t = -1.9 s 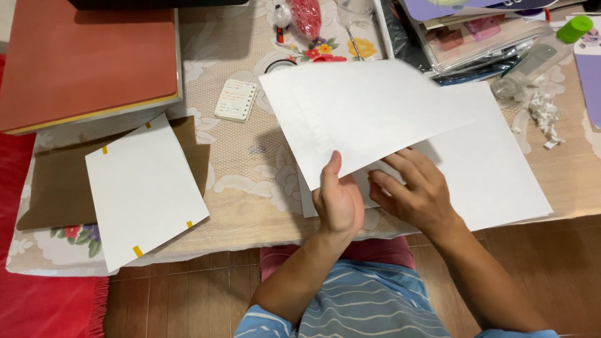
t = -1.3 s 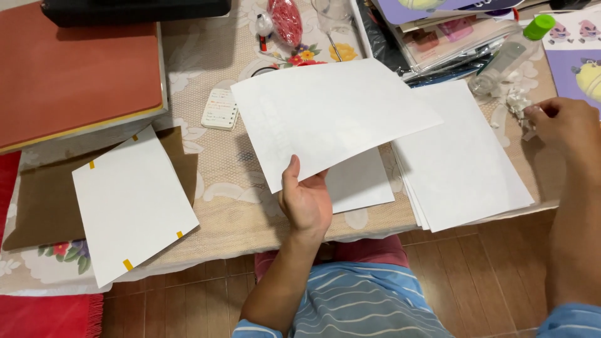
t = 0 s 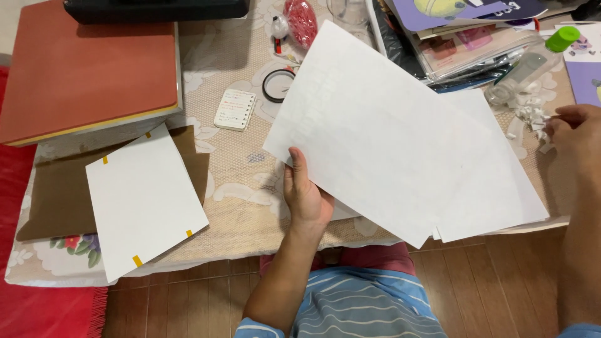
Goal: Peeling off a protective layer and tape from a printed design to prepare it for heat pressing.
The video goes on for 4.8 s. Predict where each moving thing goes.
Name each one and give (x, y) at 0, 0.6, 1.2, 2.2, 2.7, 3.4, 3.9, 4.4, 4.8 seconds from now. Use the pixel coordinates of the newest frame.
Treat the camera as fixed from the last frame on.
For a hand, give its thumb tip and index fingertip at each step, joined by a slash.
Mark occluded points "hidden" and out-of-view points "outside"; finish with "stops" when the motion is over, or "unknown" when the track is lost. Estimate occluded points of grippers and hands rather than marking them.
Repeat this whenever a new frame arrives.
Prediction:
white paper sheet: (371, 136) (408, 139) (492, 159) (490, 156) (490, 156) (490, 156) (490, 156) (490, 156) hidden
white paper sheet: (342, 210) (342, 210) (342, 210) (346, 149) (354, 160) (317, 117) (332, 112) (372, 132) (474, 182)
left hand: (292, 150)/(296, 143) (316, 131)/(318, 130) (406, 120)/(395, 114) (315, 167)/(293, 155) (303, 173)/(290, 164) (307, 177)/(297, 147) (288, 159)/(286, 137) (318, 147)/(295, 134) (420, 173)/(401, 153)
right hand: (554, 117)/(556, 109) (570, 109)/(558, 107) (529, 178)/(532, 163) (371, 217)/(354, 203) (374, 218)/(365, 213) (398, 183)/(412, 159) (417, 180)/(435, 150) (459, 194)/(468, 170) (546, 218)/(550, 202)

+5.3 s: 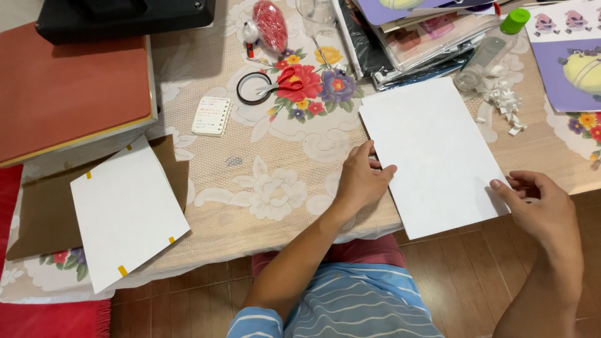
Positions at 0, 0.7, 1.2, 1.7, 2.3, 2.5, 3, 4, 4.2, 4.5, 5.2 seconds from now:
stack of white paper sheets: (434, 155) (430, 153) (428, 153) (387, 112) (325, 130) (320, 126) (309, 174) (313, 179) stops
paper strip with pink cartoon prints: hidden hidden hidden hidden (425, 142) (425, 142) (416, 137) (418, 6) outside outside outside
left hand: (394, 167)/(372, 143) (392, 163)/(370, 138) (378, 160)/(358, 140) (329, 146)/(326, 121) (290, 169)/(267, 156) (285, 164)/(264, 150) (276, 176)/(260, 171) (273, 173)/(261, 168) (270, 175)/(259, 166) (256, 189)/(240, 177) (142, 259)/(142, 247)
right hand: (497, 184)/(510, 179) (484, 175)/(514, 177) (487, 184)/(493, 175) (454, 195)/(468, 181) (351, 177)/(367, 148) (351, 179)/(365, 147) (381, 166)/(405, 144) unknown

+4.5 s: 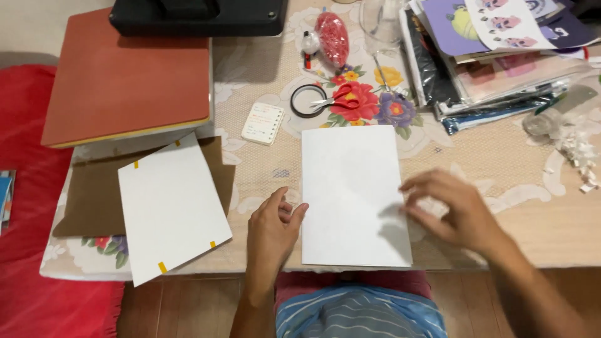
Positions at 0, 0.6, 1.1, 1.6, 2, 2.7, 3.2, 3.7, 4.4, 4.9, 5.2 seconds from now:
white sheets with yellow tape tabs: (174, 207) (165, 209) (186, 247) (302, 166) (360, 164) (336, 238) (289, 184) (303, 167) (319, 149) (319, 146) (323, 152)
left hand: (303, 207)/(286, 189) (179, 258)/(182, 246) outside/(163, 316) (217, 255)/(219, 239) (271, 262)/(269, 240) outside (362, 269)/(326, 218) (365, 238)/(343, 200) (365, 207)/(368, 198) (378, 210)/(374, 199) (373, 210)/(366, 193)
right hand: (403, 212)/(411, 202) (302, 318)/(295, 313) (275, 250)/(267, 225) (378, 180)/(393, 141) (407, 163)/(431, 129) (417, 294)/(412, 293) (389, 264)/(388, 265) (380, 223)/(371, 239) (381, 195)/(380, 210) (395, 194)/(387, 211) (393, 198)/(382, 211)

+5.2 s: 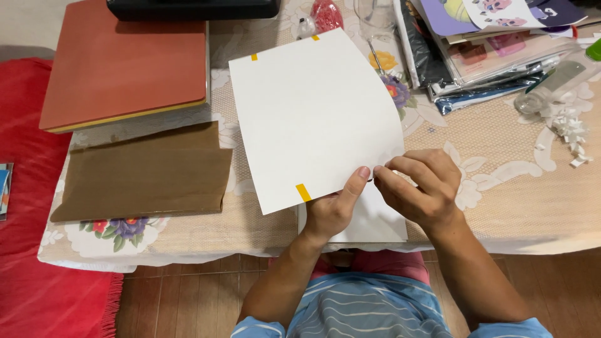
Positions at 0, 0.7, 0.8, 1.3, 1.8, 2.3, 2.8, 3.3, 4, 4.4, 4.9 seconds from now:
white sheets with yellow tape tabs: (317, 117) (320, 114) (322, 117) (321, 116) (320, 115) (321, 118) (316, 117) (308, 114) (318, 115) (310, 98) (315, 121)
left hand: (367, 170)/(360, 155) (376, 171)/(368, 157) (376, 172)/(368, 157) (378, 175)/(371, 162) (380, 178)/(372, 159) (377, 173)/(373, 158) (376, 170)/(370, 153) (372, 170)/(365, 153) (373, 172)/(367, 148) (374, 171)/(360, 144) (371, 163)/(346, 137)
right hand: (387, 160)/(376, 173) (393, 161)/(384, 175) (395, 162)/(385, 175) (394, 161)/(386, 176) (399, 162)/(392, 179) (396, 161)/(391, 178) (392, 159)/(389, 175) (387, 164)/(387, 171) (389, 178)/(387, 169) (379, 165)/(394, 169) (393, 170)/(390, 176)

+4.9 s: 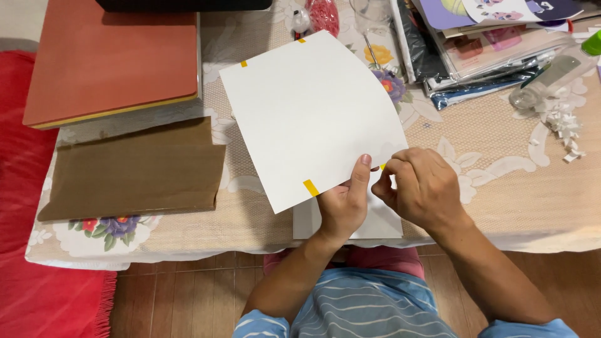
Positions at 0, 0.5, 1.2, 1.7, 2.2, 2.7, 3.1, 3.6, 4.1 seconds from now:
white sheets with yellow tape tabs: (313, 117) (335, 126) (343, 126) (360, 120) (374, 96) (360, 94) (363, 76) (356, 83) (350, 80)
left hand: (369, 160)/(343, 134) (372, 162)/(347, 137) (369, 174)/(355, 151) (328, 161)/(334, 146) (348, 175)/(362, 196) (351, 178)/(355, 178) (351, 175)/(357, 175) stops
right hand: (392, 168)/(389, 173) (397, 172)/(394, 175) (396, 159)/(388, 159) (388, 164)/(388, 158) (368, 174)/(365, 173) stops

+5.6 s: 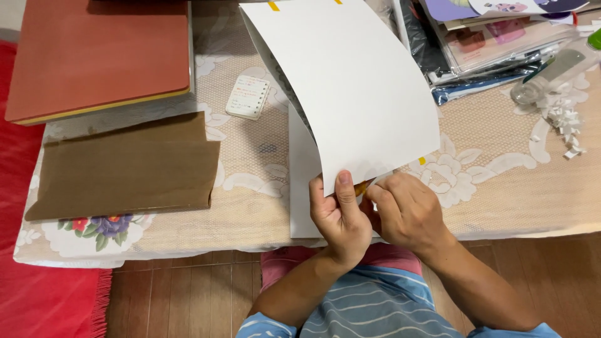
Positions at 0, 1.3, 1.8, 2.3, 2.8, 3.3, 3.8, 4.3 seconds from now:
white sheets with yellow tape tabs: (352, 89) (374, 132) (374, 108) (330, 112) (378, 100) (353, 94) (342, 92) (337, 93)
left hand: (341, 171)/(349, 174) (308, 169)/(308, 156) (267, 236)/(315, 150) (367, 181)/(335, 156) (332, 164)/(315, 136) (360, 166)/(358, 141) (374, 175)/(366, 156) (374, 166)/(369, 179)
right hand: (381, 188)/(367, 190) (478, 158)/(455, 149) (429, 135)/(440, 116) (407, 172)/(408, 159) (471, 162)/(470, 140) (428, 166)/(467, 154) (388, 186)/(387, 187) (391, 187)/(386, 191)

